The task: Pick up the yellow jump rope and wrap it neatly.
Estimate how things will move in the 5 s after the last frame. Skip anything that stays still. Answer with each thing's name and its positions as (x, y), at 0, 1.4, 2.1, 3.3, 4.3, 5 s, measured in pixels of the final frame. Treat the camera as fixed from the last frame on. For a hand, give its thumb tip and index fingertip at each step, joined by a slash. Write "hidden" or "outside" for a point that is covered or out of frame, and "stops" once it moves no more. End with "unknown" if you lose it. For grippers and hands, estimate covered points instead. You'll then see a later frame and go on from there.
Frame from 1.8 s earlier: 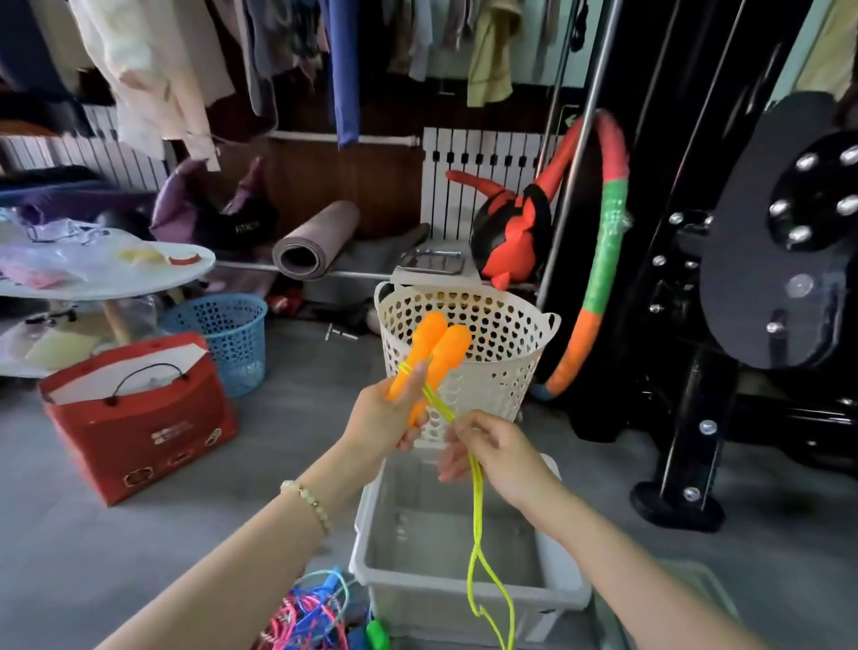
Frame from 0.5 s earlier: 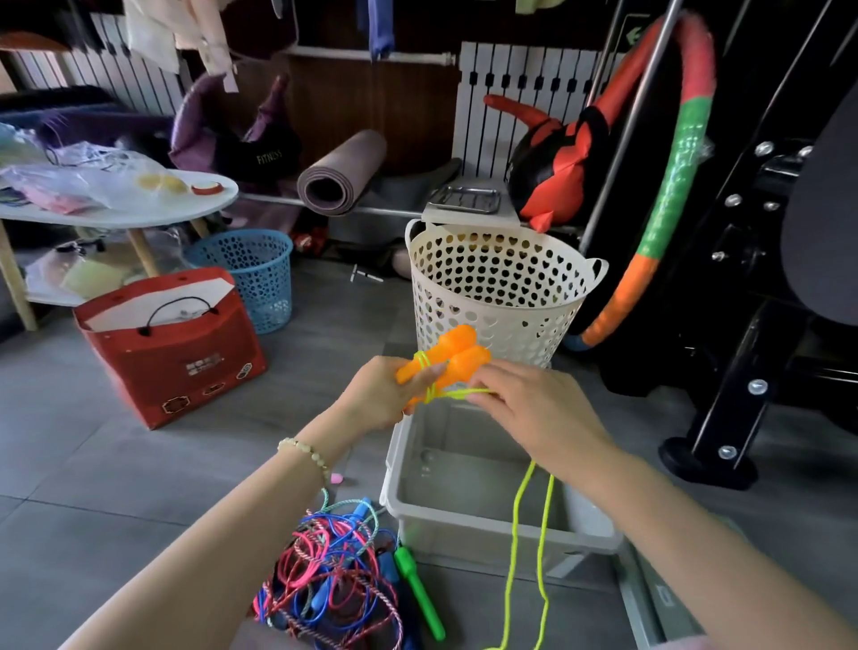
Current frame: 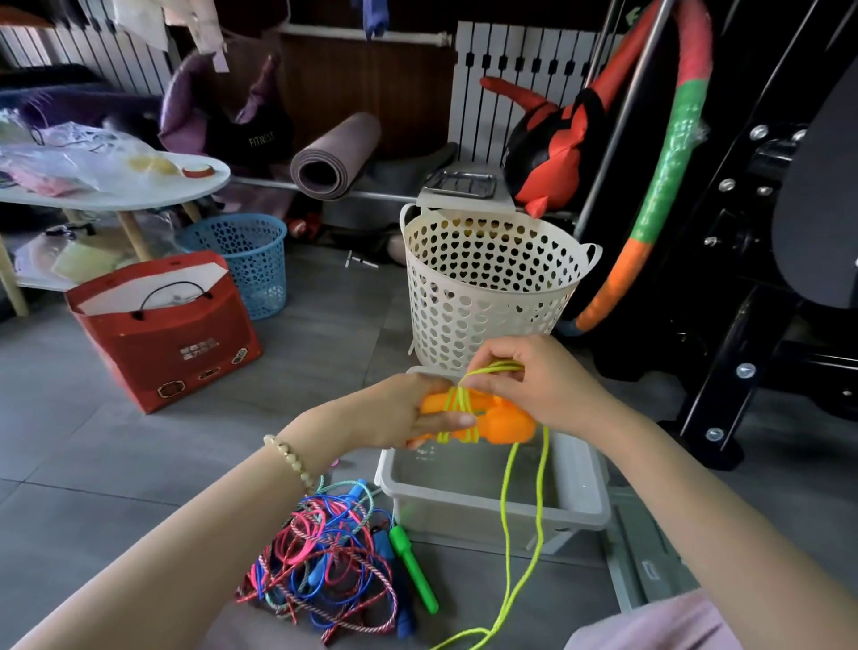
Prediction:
yellow jump rope with orange handles: (469, 415) (448, 333) (399, 312) outside (454, 445) (462, 472)
left hand: (475, 413)/(457, 416) (428, 322)/(437, 358) (386, 299)/(399, 331) outside/(409, 8) (465, 437)/(433, 429) (464, 460)/(438, 469)
right hand: (460, 382)/(469, 385) (514, 312)/(435, 339) (421, 362)/(402, 378) (476, 135)/(430, 115) (434, 425)/(454, 417) (452, 439)/(470, 435)

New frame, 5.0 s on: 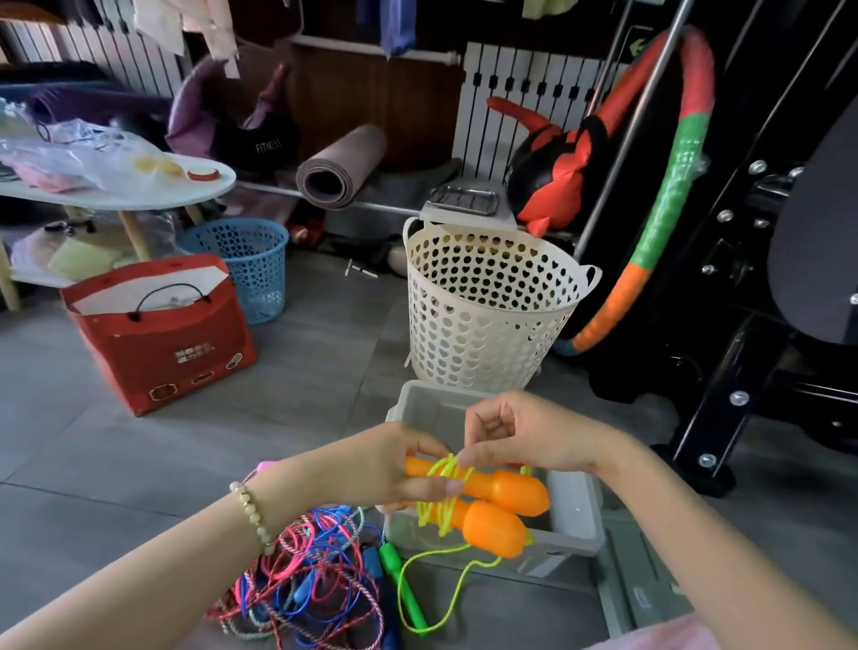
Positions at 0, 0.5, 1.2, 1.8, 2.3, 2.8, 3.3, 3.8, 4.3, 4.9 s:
yellow jump rope with orange handles: (463, 496) (432, 366) (439, 397) (472, 473) (460, 395) (443, 400) (401, 369) (462, 476) (449, 420) (399, 383)
left hand: (464, 483)/(438, 492) (409, 349)/(430, 402) (434, 383)/(437, 396) (470, 473)/(473, 450) (448, 378)/(455, 395) (448, 392)/(451, 392) (408, 367)/(387, 366) (474, 488)/(475, 458) (458, 404)/(459, 401) (410, 383)/(401, 361)
right hand: (453, 461)/(472, 458) (505, 337)/(467, 357) (448, 409)/(456, 413) (453, 450)/(473, 421) (461, 391)/(455, 398) (455, 376)/(452, 404) (433, 430)/(429, 430) (456, 442)/(462, 431) (475, 400)/(432, 392) (446, 431)/(451, 439)

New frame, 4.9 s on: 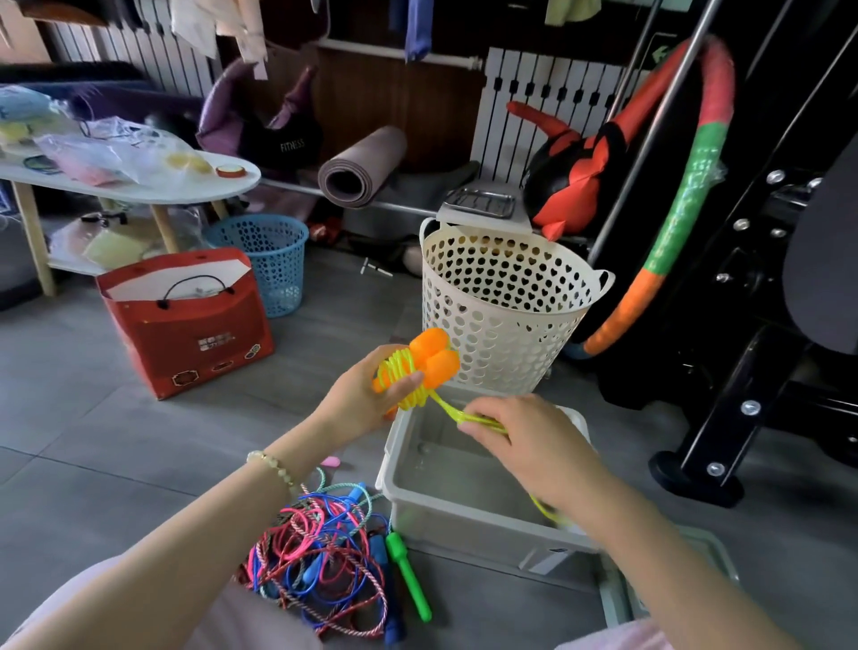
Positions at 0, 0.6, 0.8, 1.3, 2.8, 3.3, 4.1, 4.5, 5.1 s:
yellow jump rope with orange handles: (413, 373) (465, 467) (456, 439) (437, 376) (468, 431) (453, 438) (450, 390) (446, 392) (441, 377)
left hand: (423, 373)/(415, 352) (474, 468)/(470, 444) (463, 437)/(459, 429) (438, 362)/(445, 345) (463, 396)/(446, 443) (456, 393)/(477, 463) (453, 354)/(471, 378) (452, 362)/(477, 395) (438, 352)/(424, 342)
right hand: (455, 418)/(460, 426) (456, 430)/(459, 421) (469, 379)/(441, 393) (459, 388)/(447, 397) (458, 386)/(465, 372) (461, 380)/(454, 377) (476, 355)/(491, 361) (470, 368)/(479, 370) (467, 355)/(464, 357)

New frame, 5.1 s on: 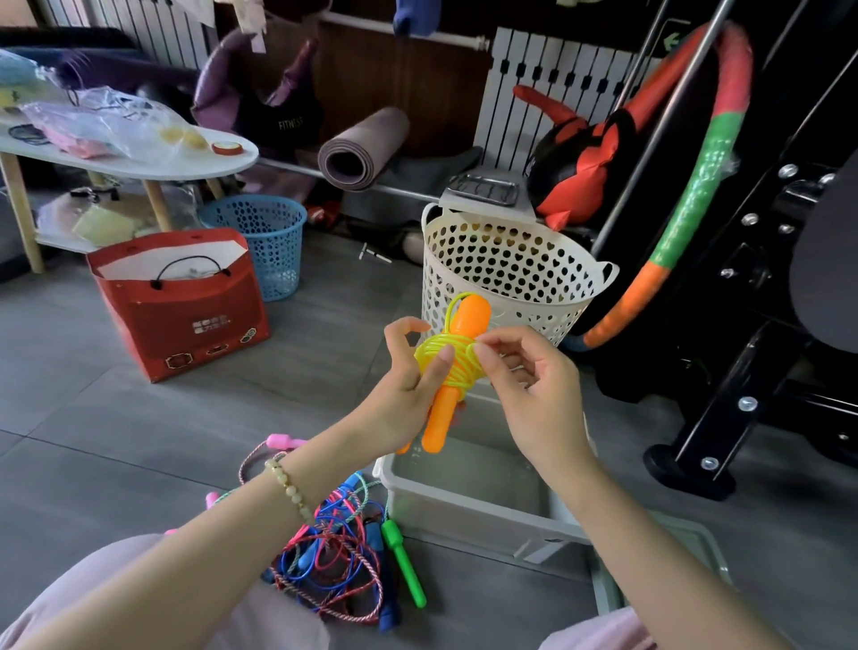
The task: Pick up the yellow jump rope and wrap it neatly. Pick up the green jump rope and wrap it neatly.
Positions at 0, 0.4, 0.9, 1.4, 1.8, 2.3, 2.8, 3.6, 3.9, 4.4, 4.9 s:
yellow jump rope with orange handles: (449, 366) (463, 382) (465, 385) (455, 380) (443, 365) (435, 387) (424, 350) (505, 527) (498, 628) (490, 591) (489, 586)
left hand: (447, 341)/(432, 330) (454, 359)/(449, 355) (459, 370)/(456, 374) (457, 357)/(452, 376) (455, 338)/(452, 341) (441, 348)/(457, 391) (420, 317)/(444, 357) (487, 466)/(479, 461) (402, 539)/(396, 551) (394, 553)/(383, 540) (366, 538)/(358, 538)
right hand: (478, 345)/(475, 346) (482, 348)/(480, 351) (473, 357)/(471, 360) (460, 368)/(455, 348) (469, 344)/(454, 340) (442, 382)/(432, 367) (476, 347)/(475, 350) (520, 492)/(517, 501) (506, 603)/(518, 608) (508, 587)/(520, 600) (408, 559)/(417, 558)

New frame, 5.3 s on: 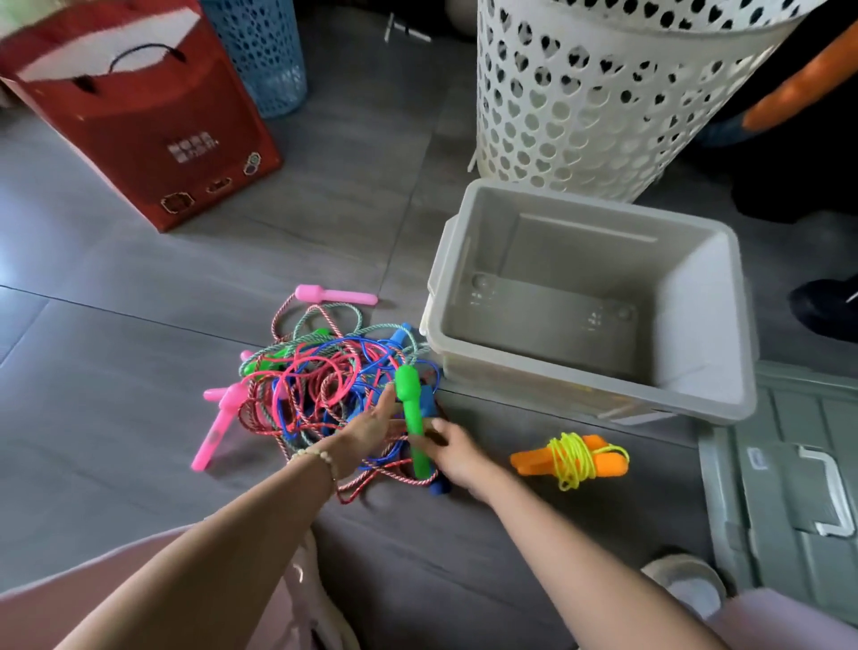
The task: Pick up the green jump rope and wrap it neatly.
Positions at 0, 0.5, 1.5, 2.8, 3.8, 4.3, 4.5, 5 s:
green jump rope: (412, 415) (307, 217) outside outside outside outside outside outside
tangle of pink and blue jump ropes: (319, 389) (319, 389) (319, 389) (319, 389) (319, 389) (319, 389) (355, 428) (368, 390)
left hand: (405, 383)/(414, 415) (350, 196)/(329, 230) outside outside outside outside outside outside
right hand: (406, 434)/(406, 429) (375, 215)/(371, 217) (397, 126)/(344, 176) (478, 129)/(454, 64) (422, 191)/(389, 206) outside/(386, 71) (409, 123)/(370, 141) (402, 134)/(350, 137)

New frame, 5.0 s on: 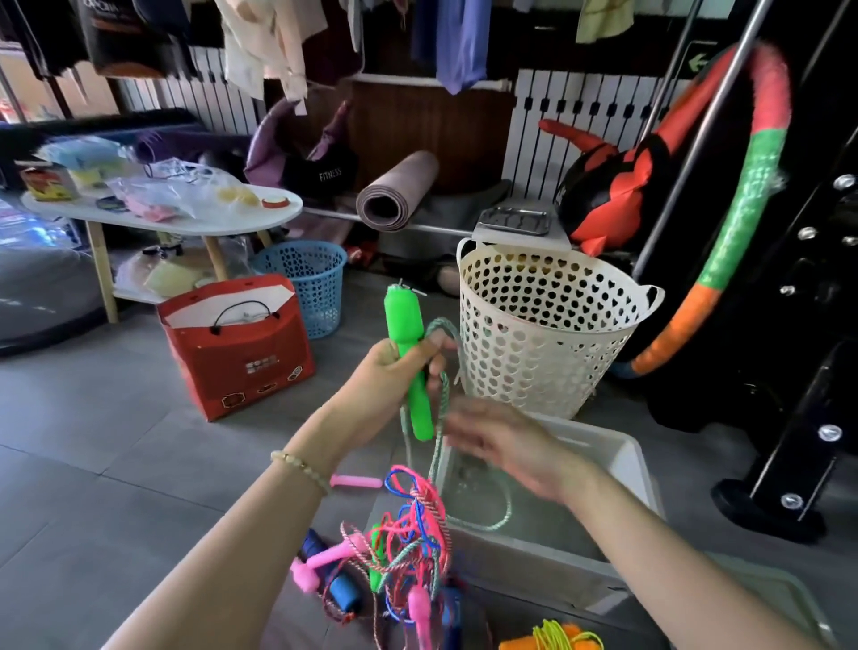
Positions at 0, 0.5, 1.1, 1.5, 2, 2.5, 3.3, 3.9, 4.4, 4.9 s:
green jump rope: (410, 362) (394, 399) (329, 363) (301, 364) (306, 347) (295, 354) (283, 357) (345, 403) (292, 376) (336, 406)
tangle of pink and blue jump ropes: (395, 550) (385, 532) (341, 471) (321, 473) (340, 468) (299, 523) (319, 506) (323, 524) (310, 511) (349, 480)
left hand: (443, 336)/(453, 352) (424, 412)/(407, 427) (365, 359)/(364, 371) (338, 366)/(340, 376) (334, 348)/(331, 356) (323, 315)/(329, 323) (319, 326)/(322, 324) (382, 410)/(384, 411) (331, 344)/(331, 341) (385, 383)/(366, 408)
right hand: (443, 416)/(422, 413) (448, 326)/(440, 330) (374, 378)/(363, 392) (354, 385)/(351, 404) (394, 366)/(396, 393) (345, 397)/(335, 385) (341, 392)/(329, 394) (412, 309)/(398, 311) (338, 427)/(345, 422) (395, 333)/(398, 340)

